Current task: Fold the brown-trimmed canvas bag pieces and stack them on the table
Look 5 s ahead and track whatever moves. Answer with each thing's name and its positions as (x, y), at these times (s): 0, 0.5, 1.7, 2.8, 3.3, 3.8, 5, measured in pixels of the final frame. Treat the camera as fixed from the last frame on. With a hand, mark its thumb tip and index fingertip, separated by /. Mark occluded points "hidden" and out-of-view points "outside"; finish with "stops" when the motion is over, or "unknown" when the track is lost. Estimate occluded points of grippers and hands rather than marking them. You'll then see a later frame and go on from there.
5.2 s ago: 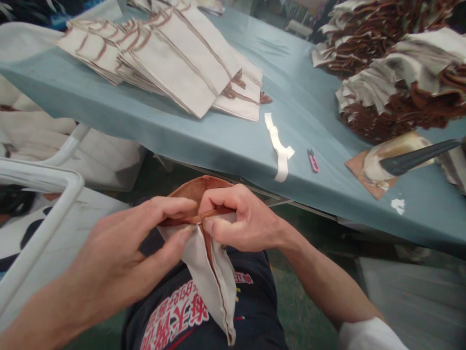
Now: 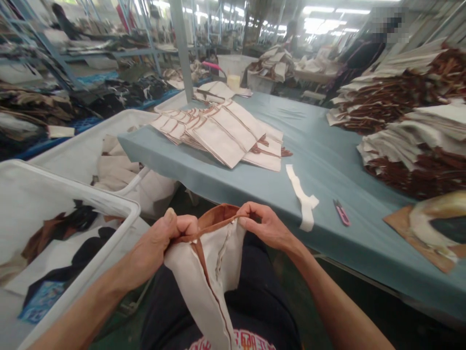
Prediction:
brown-trimmed canvas bag piece: (209, 262) (223, 254) (206, 246) (198, 249) hidden hidden (300, 246)
left hand: (187, 212)/(181, 251) (205, 251)/(190, 262) (213, 265)/(209, 277) unknown
right hand: (239, 219)/(244, 223) (248, 213)/(257, 214) (215, 277)/(222, 278) (208, 280)/(217, 275) unknown

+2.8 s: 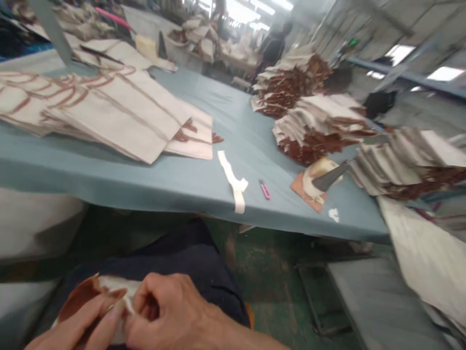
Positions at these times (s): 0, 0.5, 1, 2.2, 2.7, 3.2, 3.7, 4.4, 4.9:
brown-trimmed canvas bag piece: (98, 301) hidden hidden (235, 237) (233, 236) (234, 234) (229, 236) (222, 250) (215, 254)
translucent white tape strip: (232, 179) (232, 179) (232, 179) (232, 179) (232, 179) (232, 179) (235, 184) (235, 188) (234, 162)

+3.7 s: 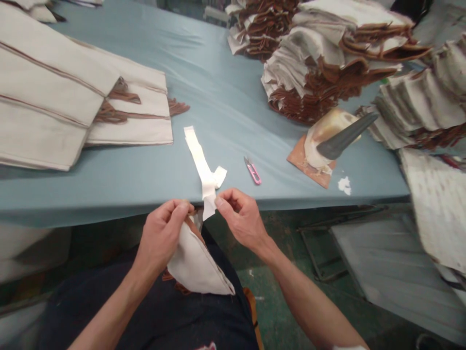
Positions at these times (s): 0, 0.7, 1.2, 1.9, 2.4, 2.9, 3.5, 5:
brown-trimmed canvas bag piece: (197, 261) (198, 266) (190, 273) (188, 246) (191, 238) (190, 233) (167, 259) outside
translucent white tape strip: (206, 176) (210, 178) (203, 143) (195, 117) (201, 111) (203, 97) (206, 64) (93, 265)
cream tape backing strip: (204, 176) (202, 169) (201, 171) (204, 152) (205, 157) (207, 163) (208, 167) (208, 167)
left hand: (191, 203)/(195, 215) (204, 213)/(210, 199) (203, 209)/(207, 200) (211, 190)/(212, 177) (211, 185)/(211, 174) (205, 189)/(211, 180) (197, 200)/(194, 222) outside
right hand: (215, 198)/(216, 208) (216, 165)/(218, 173) (203, 104)/(209, 119) (197, 82)/(190, 83) (203, 69)/(203, 71) unknown

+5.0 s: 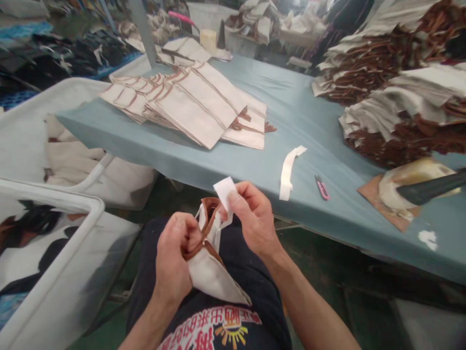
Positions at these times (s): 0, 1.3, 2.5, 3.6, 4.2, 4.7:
brown-trimmed canvas bag piece: (210, 261) (194, 261) (186, 260) (191, 261) stops
translucent white tape strip: (226, 196) (220, 248) (208, 269) (210, 269) stops
left hand: (193, 216)/(200, 237) (193, 260)/(186, 289) (197, 262)/(188, 293) (190, 258)/(187, 288) stops
right hand: (224, 197)/(225, 209) (218, 246)/(224, 257) (191, 275)/(217, 279) (193, 268)/(214, 280) (193, 268)/(215, 279) (193, 263)/(212, 272)

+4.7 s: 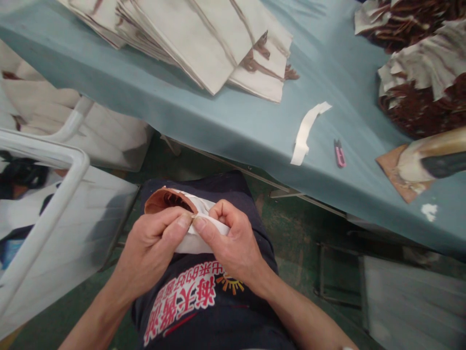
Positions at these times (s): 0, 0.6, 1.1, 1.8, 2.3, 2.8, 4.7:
brown-trimmed canvas bag piece: (189, 222) (189, 214) (187, 219) (185, 229) (197, 225) (194, 228) (191, 245)
translucent white tape strip: (213, 226) (214, 230) (209, 237) (212, 263) (221, 272) (220, 271) (221, 260)
left hand: (188, 214)/(185, 245) (190, 227)/(195, 241) (183, 231)/(191, 245) (180, 233)/(182, 249) (188, 236)/(199, 249) (182, 239)/(189, 245) (175, 245)/(190, 252)
right hand: (192, 221)/(212, 230) (187, 224)/(206, 230) (176, 229)/(199, 232) (178, 225)/(195, 224) (192, 236)/(198, 230) (196, 239)/(204, 243) (187, 252)/(195, 243)

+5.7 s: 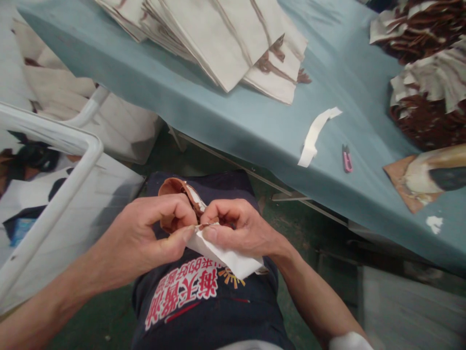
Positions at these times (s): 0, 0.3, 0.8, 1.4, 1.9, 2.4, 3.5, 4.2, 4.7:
brown-trimmed canvas bag piece: (195, 222) (196, 221) (203, 219) (209, 225) (215, 224) (213, 227) (212, 223) (223, 248) (237, 215)
translucent white tape strip: (229, 256) (228, 256) (219, 248) (228, 261) (232, 259) (223, 265) (227, 272) hidden hidden
left hand: (184, 227)/(181, 243) (196, 223)/(194, 230) (194, 220)/(201, 227) (210, 225)/(189, 253) (211, 234)/(203, 251) (208, 233)/(201, 255) (214, 241)/(199, 266) (255, 300)/(235, 327) (177, 215)/(185, 237)
right hand: (190, 247)/(207, 234) (202, 232)/(210, 229) (211, 222)/(212, 226) (224, 234)/(220, 238) (226, 231)/(220, 236) (224, 235)/(223, 246) (229, 245)/(223, 252) (211, 215)/(219, 224) (288, 229)/(268, 228)

